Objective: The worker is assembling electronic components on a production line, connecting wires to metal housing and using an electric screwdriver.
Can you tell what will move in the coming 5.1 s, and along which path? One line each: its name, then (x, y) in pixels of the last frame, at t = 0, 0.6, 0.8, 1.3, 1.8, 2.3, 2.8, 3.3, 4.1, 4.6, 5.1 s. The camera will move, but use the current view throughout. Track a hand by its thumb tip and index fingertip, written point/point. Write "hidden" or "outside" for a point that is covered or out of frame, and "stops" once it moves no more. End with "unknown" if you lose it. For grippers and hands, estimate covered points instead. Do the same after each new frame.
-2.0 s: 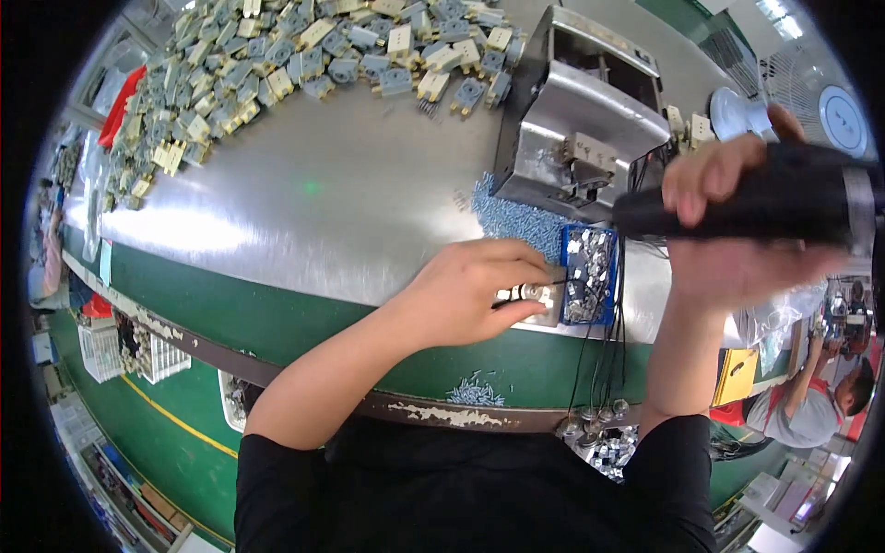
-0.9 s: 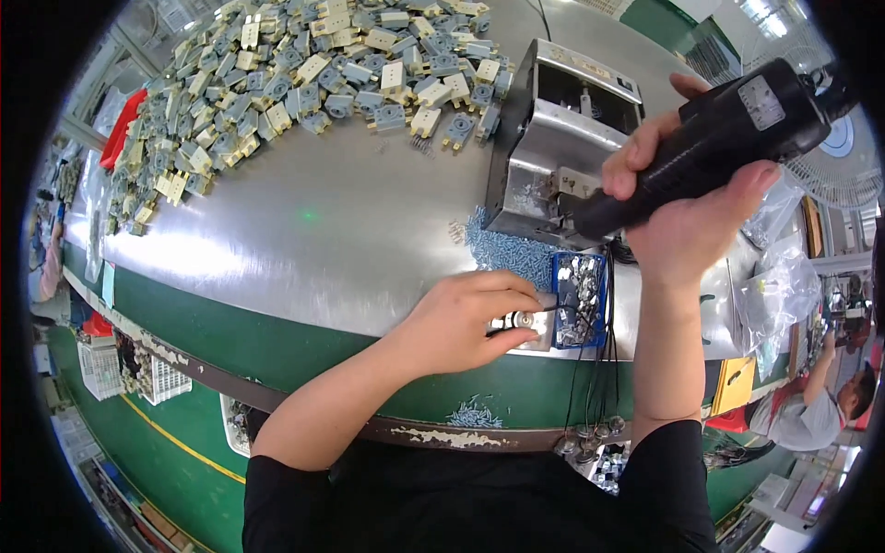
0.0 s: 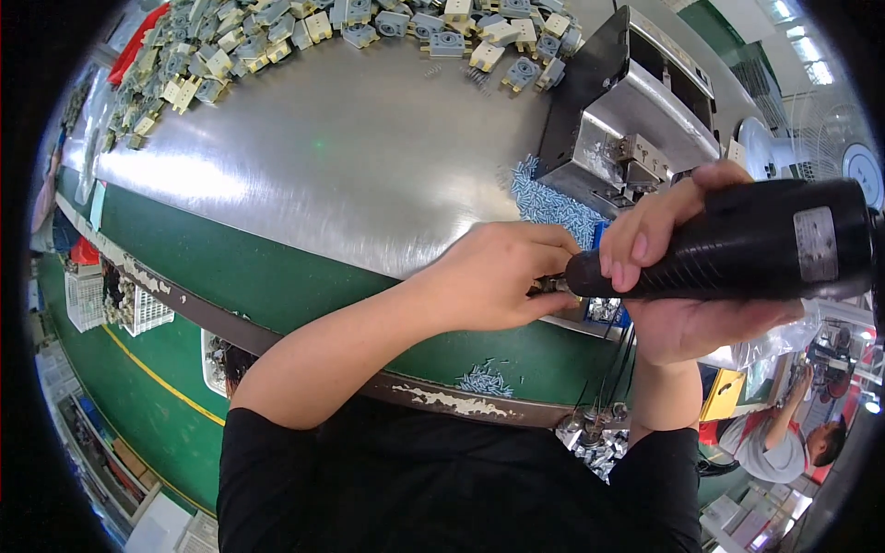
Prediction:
black electric screwdriver: (733, 246) (727, 297) (735, 283) (732, 187) (753, 184) stops
assembled thermostat with black lead: (549, 285) (545, 286) (547, 286) (572, 315) (575, 315) (579, 302) (760, 189) (772, 197) hidden hidden hidden
round metal capsule with black lead: hidden hidden hidden hidden hidden hidden hidden hidden (501, 339) (514, 304) (537, 329)
left hand: (567, 301)/(564, 274) (564, 301)/(565, 275) (560, 302)/(567, 276) (555, 321)/(569, 298) (550, 307)/(562, 282) (553, 305)/(551, 269) (548, 327)/(549, 299) (549, 351)/(549, 333) (534, 350)/(551, 364) (544, 308)/(554, 315) (568, 346)/(587, 323)
right hand: (809, 329)/(681, 135) (785, 397)/(710, 189) (818, 383)/(750, 143) (764, 230)/(721, 141) (572, 329)/(584, 289) (575, 300)/(593, 277) (753, 172)/(763, 182) (609, 385)/(597, 366) (593, 349)/(593, 329) (589, 329)/(596, 315) (603, 340)/(607, 328)

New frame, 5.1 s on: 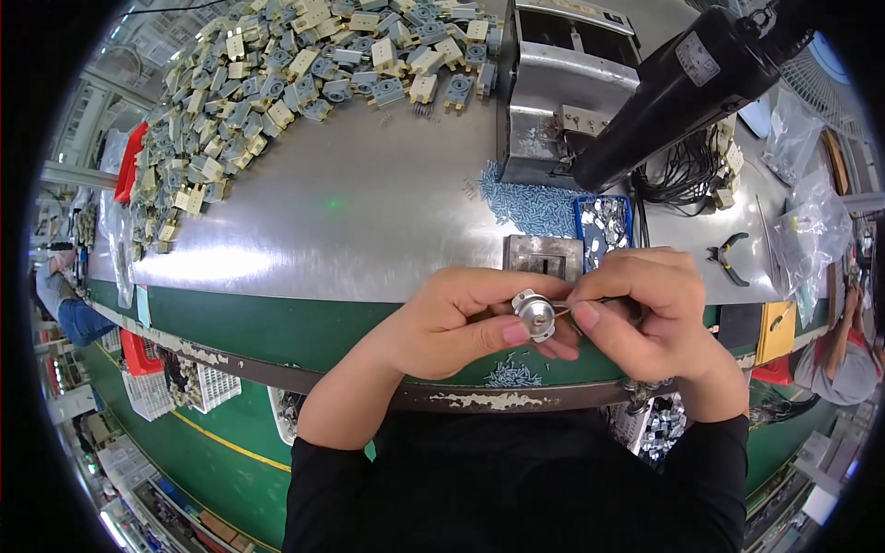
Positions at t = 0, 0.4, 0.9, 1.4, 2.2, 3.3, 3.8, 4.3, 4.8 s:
round metal capsule with black lead: (535, 317) (515, 341) (522, 324) (513, 287) (521, 309) (515, 295) (517, 383) stops
left hand: (530, 325)/(561, 299) (514, 381)/(527, 331) (536, 348)/(499, 316) (495, 292)/(506, 282) (530, 336)/(535, 311) (525, 304)/(533, 316) (421, 209)/(413, 179) (308, 150)/(303, 130) (179, 251)/(169, 242)
right hand: (571, 312)/(570, 300) (546, 342)/(557, 329) (555, 314)/(563, 313) (542, 319)/(526, 280) (557, 344)/(533, 303) (559, 310)/(527, 281) (607, 261)/(599, 233) (604, 265)/(601, 248) (610, 251)/(608, 243)

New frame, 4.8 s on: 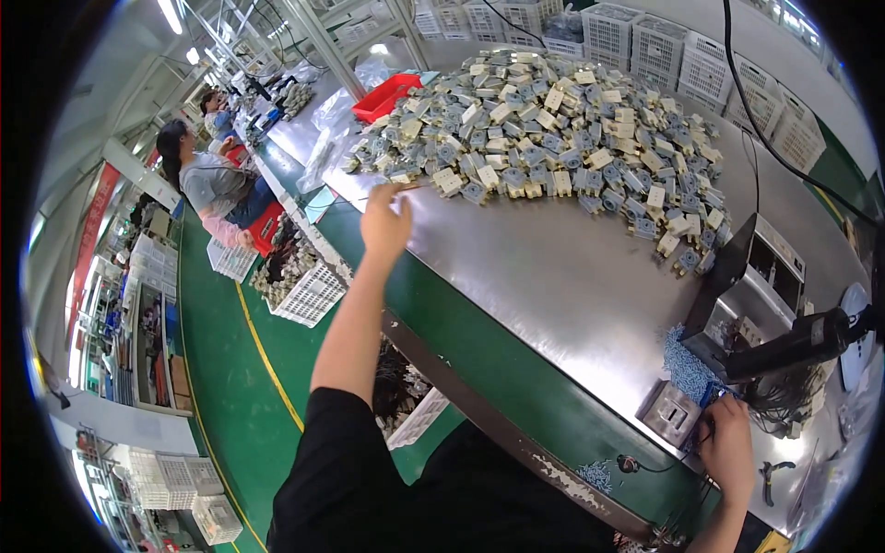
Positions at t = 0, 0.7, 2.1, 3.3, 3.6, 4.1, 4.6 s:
round metal capsule with black lead: hidden hidden hidden (642, 447) (653, 481) (660, 482) (658, 474)
thin reddish wire sleeve: (409, 187) (421, 212) hidden hidden hidden hidden hidden
left hand: (408, 202)/(403, 188) (393, 225)/(390, 220) (572, 451)/(556, 441) (647, 461)/(680, 416) (648, 489)/(684, 458) (656, 496)/(680, 473) (643, 505)/(678, 455)
right hand: (710, 426)/(712, 420) (722, 426)/(721, 412) (694, 477)/(696, 473) (688, 520)/(698, 495) (679, 540)/(698, 519) (699, 526)/(719, 503) (674, 500)/(687, 498)

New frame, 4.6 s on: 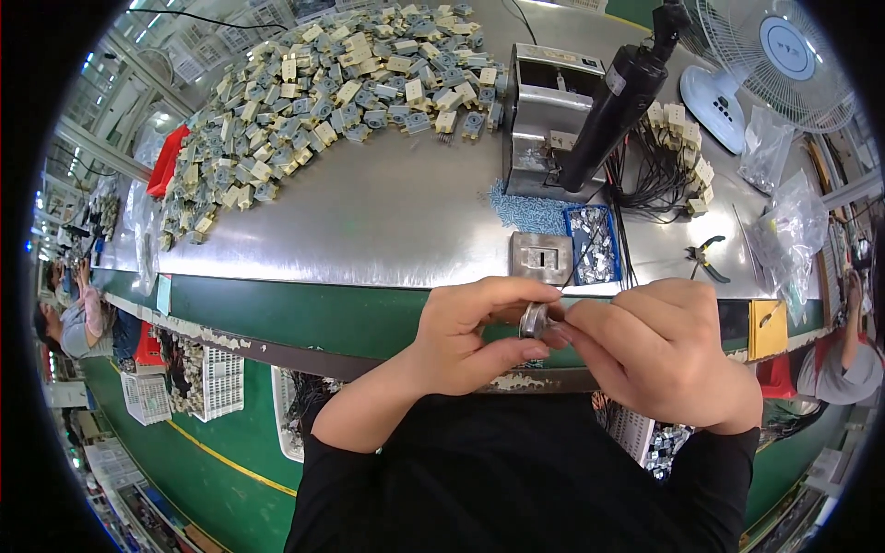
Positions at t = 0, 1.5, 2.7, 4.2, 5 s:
round metal capsule with black lead: (535, 321) (528, 318) (530, 338) (534, 295) (527, 264)
left hand: (544, 361)/(548, 291) (502, 301)/(526, 289) (548, 353)/(549, 339) (537, 313)/(551, 302) (533, 267)/(538, 266)
right hand: (581, 336)/(587, 325) (567, 322)/(553, 305) (552, 338)/(583, 324) (572, 294)/(541, 277) (564, 273)/(535, 242)

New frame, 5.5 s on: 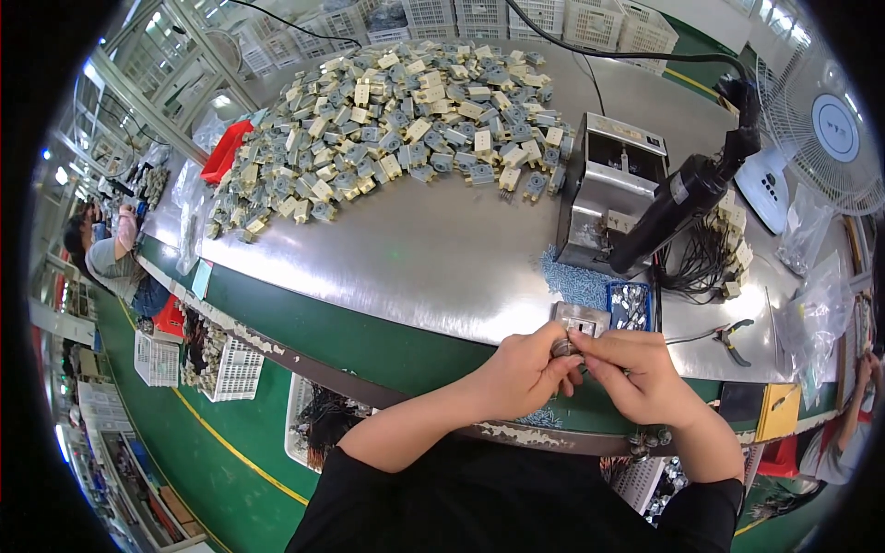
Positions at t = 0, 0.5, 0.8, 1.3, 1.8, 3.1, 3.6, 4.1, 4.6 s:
round metal capsule with black lead: (564, 348) (576, 365) (628, 348) (609, 357) (594, 360) (595, 376) (593, 383) (595, 404) (589, 419)
grey and cream thermostat housing: hidden hidden hidden (310, 193) (394, 217) (564, 315) (581, 335) stops
left hand: (573, 354)/(574, 353) (539, 353)/(542, 311) (339, 208)/(315, 198) (329, 187)/(309, 186) (395, 233)/(376, 209) (562, 325)/(575, 278) (580, 349)/(590, 325) (574, 348)/(584, 330) (534, 275)/(525, 256)
right hand: (592, 363)/(570, 334) (618, 358)/(605, 323) (652, 323)/(654, 308) (645, 336)/(651, 322) (642, 337)/(645, 330) (650, 341)/(652, 336) (645, 350)/(635, 338) (643, 367)/(636, 355) (635, 408)/(637, 397)

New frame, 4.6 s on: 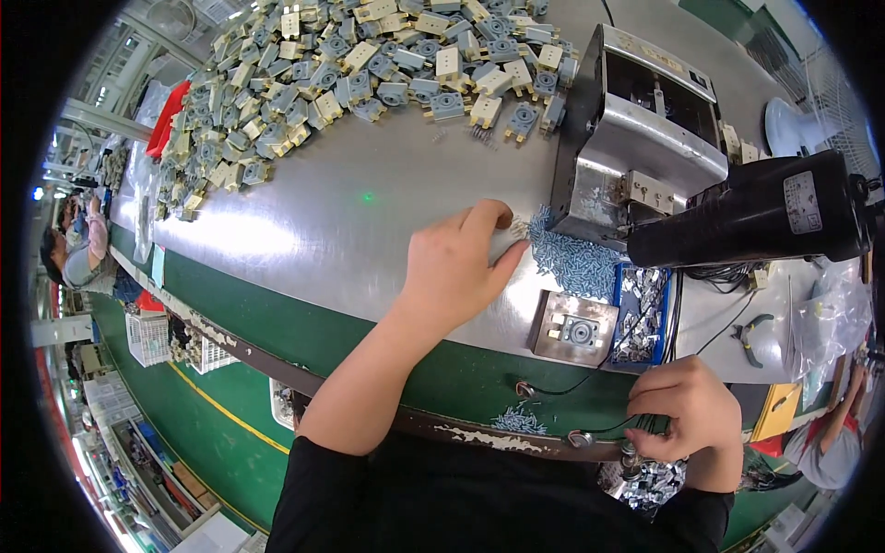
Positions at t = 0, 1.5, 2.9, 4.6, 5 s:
round metal capsule with black lead: (579, 438) (598, 328) (580, 331) stops
left hand: (519, 247)/(508, 221) (580, 356)/(586, 299) (572, 351)/(589, 318) (578, 349)/(584, 319) (577, 348)/(587, 313)
right hand: (636, 431)/(640, 417) (631, 329)/(636, 318) (611, 338)/(613, 332) (609, 343)/(607, 333) (604, 329)/(608, 310)

